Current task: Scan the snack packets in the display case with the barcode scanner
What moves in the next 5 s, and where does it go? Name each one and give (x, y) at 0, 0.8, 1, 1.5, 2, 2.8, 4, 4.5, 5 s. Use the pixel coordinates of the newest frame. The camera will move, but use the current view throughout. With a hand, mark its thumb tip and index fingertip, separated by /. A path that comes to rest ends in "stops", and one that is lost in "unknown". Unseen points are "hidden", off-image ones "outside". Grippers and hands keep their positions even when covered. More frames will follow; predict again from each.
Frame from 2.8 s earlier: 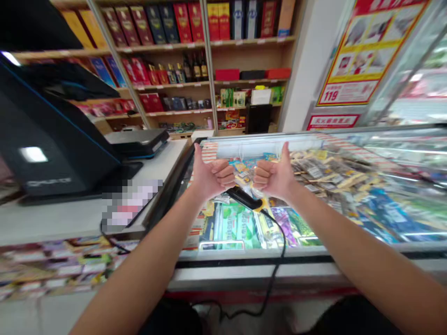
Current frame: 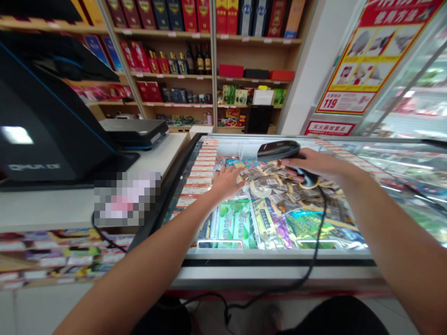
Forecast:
black and yellow barcode scanner: (288, 156) (284, 177) (285, 169) (286, 176) (286, 177) (297, 168) (301, 166) (302, 165) (300, 177)
brown snack packet: hidden (227, 179) (226, 177) (216, 164) stops
brown snack packet: hidden hidden hidden (260, 188) (257, 184) (236, 180) (236, 180) (236, 180) hidden
left hand: (245, 183)/(243, 171) (221, 186)/(230, 180) (216, 184)/(221, 174) (261, 208)/(261, 186) (259, 219)/(259, 189) (273, 214)/(275, 190) (261, 198)/(250, 182) (268, 205)/(272, 191) (245, 197)/(249, 192)
right hand: (279, 167)/(285, 170) (284, 190)/(288, 190) (282, 181)/(288, 181) (285, 188)/(292, 189) (282, 188)/(286, 189) (289, 178)/(302, 183) (290, 174)/(299, 176) (291, 173)/(303, 176) (298, 189)/(306, 188)

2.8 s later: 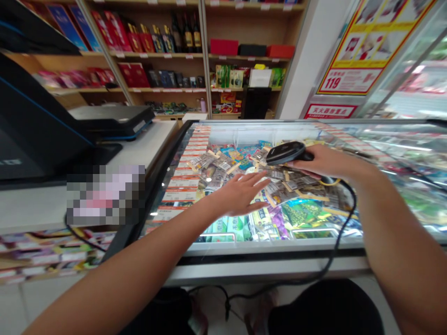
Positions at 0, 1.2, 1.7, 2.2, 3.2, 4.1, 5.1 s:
black and yellow barcode scanner: (295, 154) (298, 152) (300, 150) (297, 164) (297, 150) (281, 170) (292, 148)
left hand: (267, 205)/(270, 180) (254, 189)/(244, 172) (262, 196)/(267, 180) (238, 188)/(242, 183) (266, 187)/(263, 168) (235, 179)/(244, 166) (227, 164)/(219, 148)
right hand: (285, 165)/(300, 171) (286, 161)/(297, 163) (288, 160)/(301, 163) (295, 178)/(303, 176) (288, 162)/(295, 161) (282, 182)/(287, 182) (287, 160)/(296, 162)

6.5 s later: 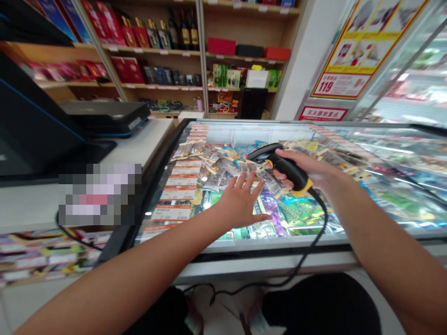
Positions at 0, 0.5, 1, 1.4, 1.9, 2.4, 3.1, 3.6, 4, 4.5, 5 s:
black and yellow barcode scanner: (281, 162) (292, 154) (298, 161) (299, 159) (290, 157) (286, 159) (286, 157) (295, 159) (300, 151) (298, 164) (299, 166)
brown snack packet: (265, 180) (262, 175) (259, 175) (257, 174) (231, 163) (231, 162) (231, 162) hidden hidden hidden hidden
brown snack packet: hidden hidden hidden hidden hidden (267, 168) (262, 170) (243, 165) (235, 163) stops
left hand: (270, 220)/(262, 182) (268, 208)/(265, 176) (285, 231)/(277, 190) (285, 229)/(277, 190) (256, 190)/(247, 171) (276, 203)/(266, 173) (283, 213)/(271, 181) (270, 196)/(254, 170) (294, 230)/(291, 194) (285, 221)/(276, 183) (285, 223)/(273, 184)
right hand: (272, 152)/(274, 169) (283, 143)/(284, 157) (292, 150)/(289, 168) (292, 147)/(291, 167) (279, 150)/(276, 157) (272, 154)/(276, 159) (284, 146)/(277, 161) (289, 147)/(285, 159) (296, 140)/(289, 151) (286, 163)/(297, 175) (286, 158)/(295, 176)

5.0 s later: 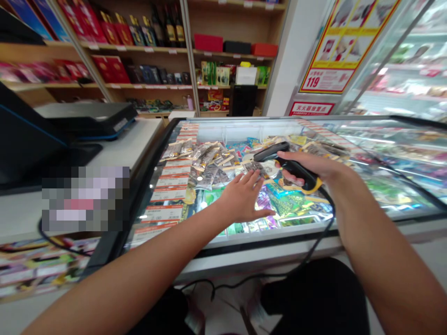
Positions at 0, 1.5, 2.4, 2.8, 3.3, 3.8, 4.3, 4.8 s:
black and yellow barcode scanner: (285, 160) (284, 162) (285, 159) (277, 153) (282, 156) (283, 156) (283, 155) (271, 157)
brown snack packet: (253, 169) (234, 157) (231, 155) (219, 150) (219, 151) (219, 151) (219, 151) hidden
brown snack packet: hidden hidden hidden hidden (251, 161) (241, 156) (238, 155) (229, 152)
left hand: (275, 216)/(263, 179) (251, 192)/(243, 168) (250, 190)/(240, 167) (239, 176)/(230, 159) (254, 192)/(252, 171) (250, 187)/(244, 166) (250, 185)/(241, 164) (247, 183)/(246, 166)
right hand: (273, 153)/(282, 170) (270, 158)/(283, 169) (272, 157)/(286, 168) (266, 154)/(272, 160) (273, 149)/(276, 163) unknown

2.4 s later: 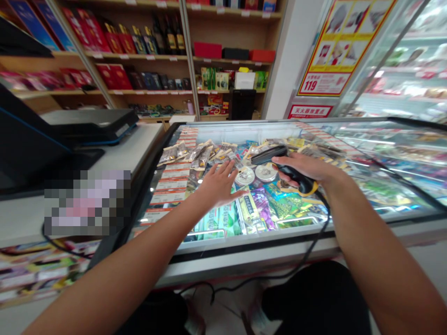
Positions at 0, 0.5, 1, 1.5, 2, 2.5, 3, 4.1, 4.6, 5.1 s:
black and yellow barcode scanner: (281, 162) (274, 155) (278, 158) (279, 158) (280, 158) (268, 159) (279, 162) (273, 153) (278, 159) (276, 168)
brown snack packet: (229, 158) (218, 153) (217, 155) (217, 155) (217, 155) hidden hidden hidden hidden hidden
brown snack packet: hidden hidden (248, 164) (239, 159) (235, 158) (227, 155) (221, 154) hidden hidden hidden
left hand: (248, 192)/(238, 170) (238, 179)/(229, 162) (252, 194)/(250, 174) (248, 190)/(242, 169) (247, 188)/(239, 167) (245, 186)/(244, 168) (252, 192)/(248, 171) (243, 179)/(230, 164) (262, 203)/(261, 181) (270, 221)/(259, 184)
right hand: (268, 160)/(282, 171) (263, 157)/(269, 163) (269, 151)/(272, 165) unknown

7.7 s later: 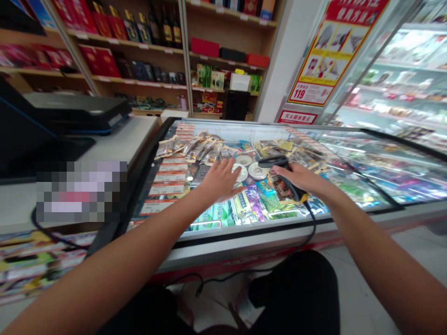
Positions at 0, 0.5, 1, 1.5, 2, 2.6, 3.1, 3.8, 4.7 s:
black and yellow barcode scanner: (281, 170) (285, 166) (283, 169) (288, 168) (293, 162) (278, 170) (282, 166) (290, 174) (306, 166)
brown snack packet: hidden (264, 173) (259, 173) (259, 173) (258, 172) (246, 175) (244, 177) (236, 174) hidden
left hand: (245, 189)/(240, 170) (263, 206)/(260, 182) (269, 213)/(260, 188) (268, 212)/(260, 188) (266, 210)/(258, 186) (259, 203)/(257, 181) (273, 221)/(258, 192) (264, 215)/(246, 190) (251, 180)/(252, 181)
right hand: (269, 169)/(275, 175) (279, 158)/(276, 173) (279, 159)/(278, 178) (284, 156)/(284, 179) (288, 151)/(284, 165) (269, 162)/(270, 173) (275, 158)/(276, 175) (278, 166)/(282, 178) (297, 166)/(295, 170)

